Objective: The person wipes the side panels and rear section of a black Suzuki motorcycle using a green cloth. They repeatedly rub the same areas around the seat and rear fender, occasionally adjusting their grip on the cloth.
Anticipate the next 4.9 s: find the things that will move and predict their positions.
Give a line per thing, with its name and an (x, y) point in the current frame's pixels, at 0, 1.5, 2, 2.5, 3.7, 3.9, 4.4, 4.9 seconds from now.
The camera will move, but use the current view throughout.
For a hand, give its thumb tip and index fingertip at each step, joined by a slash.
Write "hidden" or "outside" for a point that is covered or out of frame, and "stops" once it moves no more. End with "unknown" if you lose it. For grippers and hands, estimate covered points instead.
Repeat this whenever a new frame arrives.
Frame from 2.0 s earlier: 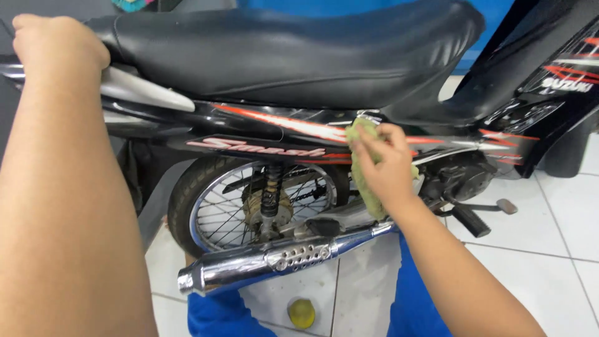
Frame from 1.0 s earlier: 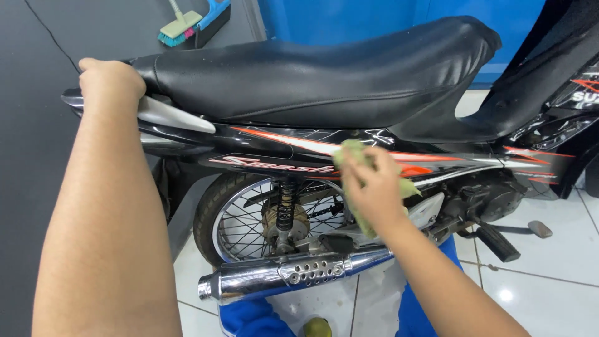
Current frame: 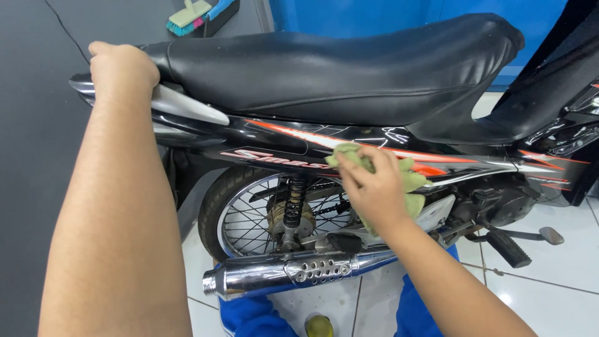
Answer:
green cloth: (386, 178) (368, 165) (362, 165) (365, 167) (321, 173) (341, 163) (311, 172) (292, 184)
left hand: (134, 62)/(121, 66) (139, 71)/(122, 66) (147, 64)/(137, 62) (152, 56)/(109, 31) (322, 146)/(315, 130) (341, 143)/(335, 130) (307, 138)/(306, 122) (293, 136)/(289, 125)
right hand: (345, 167)/(338, 159) (320, 141)/(315, 129) (319, 134)/(313, 126) (326, 141)/(321, 134) (310, 43)/(316, 35) (307, 54)/(315, 36) (304, 67)/(316, 36) (302, 68)/(317, 35)

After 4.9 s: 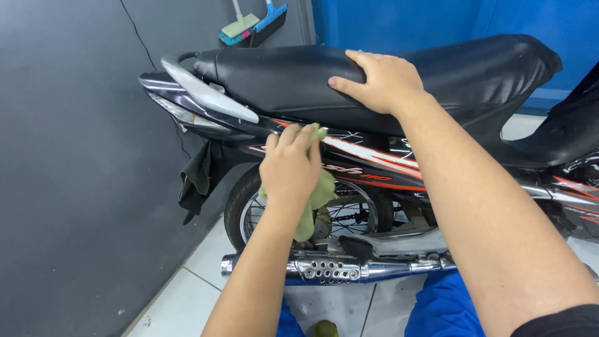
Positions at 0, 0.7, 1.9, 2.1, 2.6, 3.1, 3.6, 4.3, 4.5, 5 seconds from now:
green cloth: (311, 185) (315, 186) (299, 181) (274, 185) (278, 184) (260, 176) (245, 166) (230, 168) (235, 170) (263, 180)
left hand: (316, 141)/(314, 131) (327, 141)/(325, 132) (288, 144)/(289, 129) (272, 148)/(267, 130) (268, 145)/(269, 129) (241, 137)/(237, 129) (221, 120)/(216, 117) (221, 122)/(216, 118) (220, 123)/(216, 118) (247, 133)/(241, 127)

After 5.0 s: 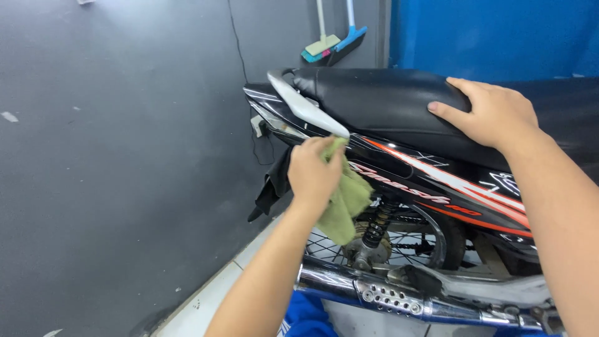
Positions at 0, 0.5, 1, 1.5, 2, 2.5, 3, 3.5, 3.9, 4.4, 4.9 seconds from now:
green cloth: (343, 191) (367, 191) (392, 201) (433, 212) (428, 209) (464, 219) (438, 223) (450, 222) (441, 221) (440, 222) (456, 229)
left hand: (336, 144)/(330, 138) (362, 154)/(360, 142) (392, 159)/(388, 147) (427, 169)/(422, 155) (394, 208)/(406, 181) (330, 237)/(320, 238) (341, 249)/(319, 261) (340, 253)/(318, 261) (340, 252)/(320, 261) (336, 251)/(318, 261) (333, 254)/(317, 263)
right hand: (432, 104)/(451, 80) (432, 105)/(451, 80) (430, 105)/(450, 79) (447, 113)/(460, 92) (407, 199)/(434, 171) (428, 185)/(427, 164) (424, 187)/(420, 169) (432, 183)/(431, 167) (419, 183)/(418, 167) (424, 182)/(422, 166) (441, 186)/(443, 170)

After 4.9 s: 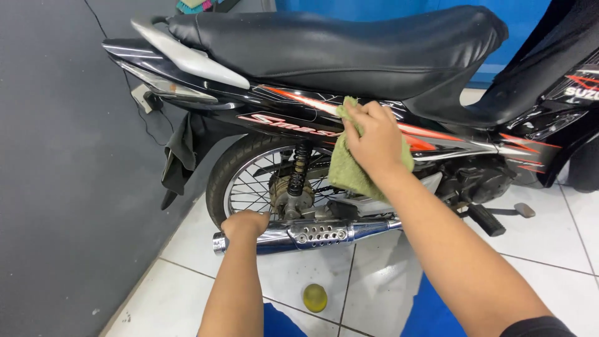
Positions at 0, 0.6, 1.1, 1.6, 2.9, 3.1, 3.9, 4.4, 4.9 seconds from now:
green cloth: (361, 157) (363, 151) (365, 151) (360, 150) (346, 152) (351, 144) (344, 139) (359, 142) (372, 148)
right hand: (344, 122)/(343, 107) (335, 116)/(332, 108) (344, 123)/(341, 110) (339, 120)/(341, 117) (328, 126)/(326, 119) (336, 119)/(334, 110) (332, 116)/(326, 105) (349, 119)/(344, 107) (364, 114)/(361, 106)

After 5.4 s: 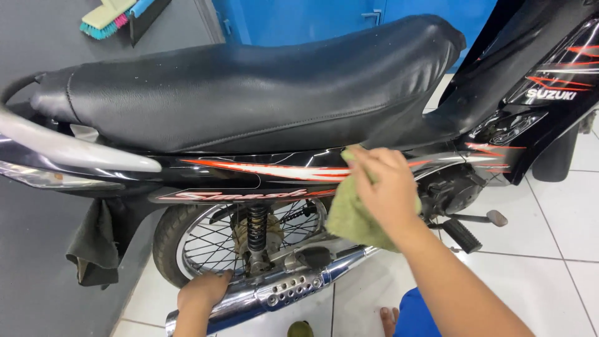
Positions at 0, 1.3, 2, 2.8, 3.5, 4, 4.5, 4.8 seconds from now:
green cloth: (360, 204) (330, 218) (282, 227) (266, 225) (229, 223) (230, 217) (237, 231) (232, 226)
left hand: (228, 270)/(211, 279) (230, 268)/(218, 287) (221, 281)/(221, 288) (221, 284)/(224, 289) stops
right hand: (354, 165)/(349, 155) (306, 201)/(299, 200) (267, 194)/(259, 198) (245, 190)/(239, 190) (199, 184)/(181, 182) (195, 184)/(183, 181) (199, 197)/(186, 197) (199, 187)/(186, 184)

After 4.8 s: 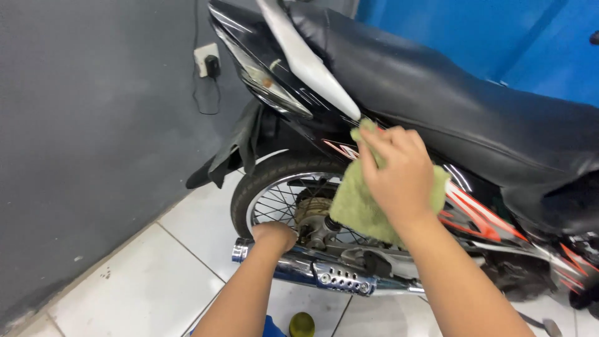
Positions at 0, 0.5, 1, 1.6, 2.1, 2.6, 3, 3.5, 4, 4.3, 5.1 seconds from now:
green cloth: (373, 192) (365, 157) (316, 145) (304, 153) (325, 173) (317, 158) (341, 167) (332, 167) (334, 168) (338, 169) (357, 181)
left hand: (284, 238)/(280, 242) (373, 173)/(351, 138) (333, 134)/(322, 124) (316, 130)/(318, 120) (344, 130)/(347, 128) (329, 113)/(328, 108) (324, 136)/(324, 127) (305, 137)/(305, 135) (300, 133)/(300, 129) (307, 135)/(307, 132) (352, 167)/(353, 166)
right hand: (363, 146)/(358, 138) (374, 159)/(366, 132) (457, 45)/(462, 24) (447, 52)/(442, 53) (448, 53)/(441, 54) (450, 53)/(443, 53) stops

